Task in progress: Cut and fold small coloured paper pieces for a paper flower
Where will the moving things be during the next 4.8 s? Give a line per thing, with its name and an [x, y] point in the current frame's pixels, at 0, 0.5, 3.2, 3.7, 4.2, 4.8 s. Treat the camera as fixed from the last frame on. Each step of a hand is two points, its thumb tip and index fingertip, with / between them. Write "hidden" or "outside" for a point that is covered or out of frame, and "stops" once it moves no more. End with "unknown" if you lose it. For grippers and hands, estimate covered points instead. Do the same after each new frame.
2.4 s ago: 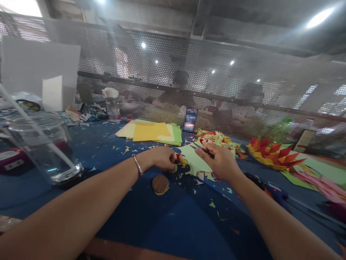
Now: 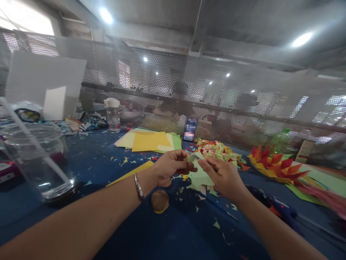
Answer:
small scissors: [196, 157] [198, 156] [201, 176] [201, 179] stops
green paper circle: [190, 158] [188, 156] [185, 206] stops
left hand: [197, 166]/[190, 161] [194, 157]/[190, 159] unknown
right hand: [199, 162]/[209, 174] [201, 160]/[209, 172] [196, 176]/[209, 184] [197, 181]/[209, 189] stops

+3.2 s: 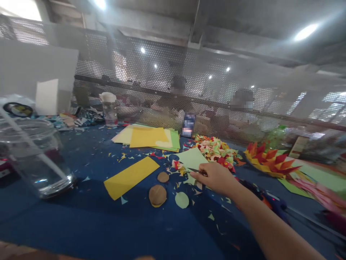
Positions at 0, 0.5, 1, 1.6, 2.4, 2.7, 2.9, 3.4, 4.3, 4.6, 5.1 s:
yellow paper circle: [157, 206] [157, 206] [157, 206] [154, 202] [177, 169] [177, 167] [179, 166] [177, 165] [178, 165] [179, 165] [182, 168]
right hand: [192, 171]/[204, 178] [193, 176]/[204, 183] [192, 176]/[203, 183] [193, 176]/[205, 183] [185, 174]/[182, 169] [185, 172]/[183, 172] [187, 167]/[189, 172] [186, 167]/[189, 174] [183, 170]/[190, 177] stops

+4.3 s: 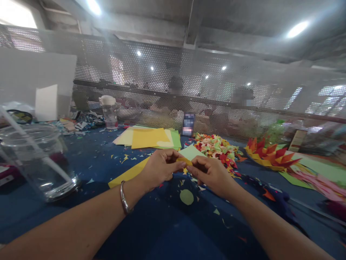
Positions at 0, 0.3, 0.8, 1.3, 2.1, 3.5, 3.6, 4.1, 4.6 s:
left hand: [188, 165]/[185, 162] [189, 165]/[187, 159] [191, 164]/[186, 166] [187, 172]/[185, 174] [178, 169]/[178, 169] [186, 160]/[183, 149] [186, 159]/[180, 150] [187, 162]/[183, 154] [191, 169]/[187, 153]
right hand: [188, 167]/[195, 174] [188, 167]/[195, 174] [189, 169]/[194, 174] [189, 171]/[192, 176] [194, 170]/[198, 174] [191, 168]/[190, 168] [190, 169]/[189, 169] [188, 166]/[191, 169] [188, 166]/[193, 170]

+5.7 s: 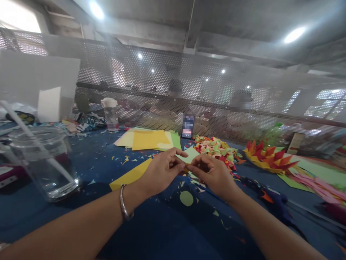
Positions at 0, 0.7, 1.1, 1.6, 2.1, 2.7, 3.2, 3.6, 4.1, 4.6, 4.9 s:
green paper circle: [186, 199] [186, 199] [186, 199] [186, 199] [188, 199] [184, 170] [183, 166] [188, 169] [185, 168] stops
left hand: [187, 165]/[189, 157] [191, 174]/[187, 160] [193, 174]/[192, 166] [186, 175]/[186, 172] [187, 196]/[187, 188] [185, 169]/[182, 169] [187, 166]/[183, 167] unknown

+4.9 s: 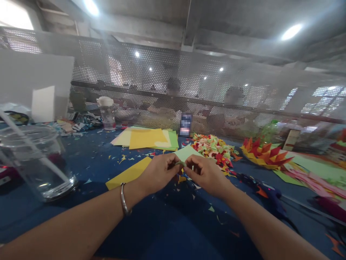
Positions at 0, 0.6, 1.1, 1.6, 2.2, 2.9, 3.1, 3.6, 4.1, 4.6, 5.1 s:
green paper circle: [181, 164] [181, 168] [183, 166] [180, 168] [179, 165] [183, 164] [182, 164] [181, 166] [182, 168] [183, 167] [191, 161]
left hand: [182, 166]/[181, 169] [178, 174]/[176, 174] [177, 173]/[176, 170] [181, 173]/[183, 169] [184, 164]/[180, 165] [185, 168]/[183, 166] [183, 166]/[183, 167] [182, 169]/[183, 170] [186, 176]/[184, 177] [185, 171]/[182, 177] [183, 180]/[183, 177]
right hand: [186, 168]/[188, 172] [189, 172]/[189, 174] [191, 169]/[190, 171] [189, 169]/[189, 172] [186, 170]/[184, 171] [187, 169]/[188, 171] [186, 167]/[187, 169] [186, 167]/[187, 169] [188, 167]/[189, 170] [186, 167]/[187, 170] [191, 162]/[194, 166]

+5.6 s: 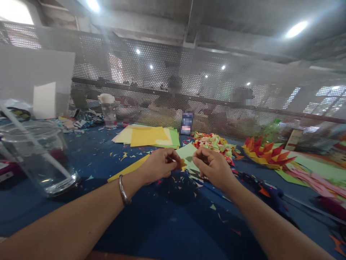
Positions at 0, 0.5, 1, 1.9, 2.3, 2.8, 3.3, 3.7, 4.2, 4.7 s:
green paper circle: [192, 158] [188, 160] [188, 161] [185, 160] [184, 159] [183, 162] [183, 161] stops
left hand: [179, 166]/[181, 163] [183, 166]/[182, 162] [187, 167]/[182, 159] [184, 162]/[181, 158] [183, 162]/[181, 157] [182, 164]/[181, 157] [184, 167]/[183, 157] [184, 162]/[181, 154] [187, 160]/[181, 155] [190, 167]/[181, 152]
right hand: [194, 158]/[195, 163] [191, 162]/[192, 166] [191, 164]/[191, 167] [191, 165]/[190, 168] [189, 165]/[188, 165] [187, 168]/[187, 167] [187, 164]/[189, 168] [188, 163]/[189, 168] stops

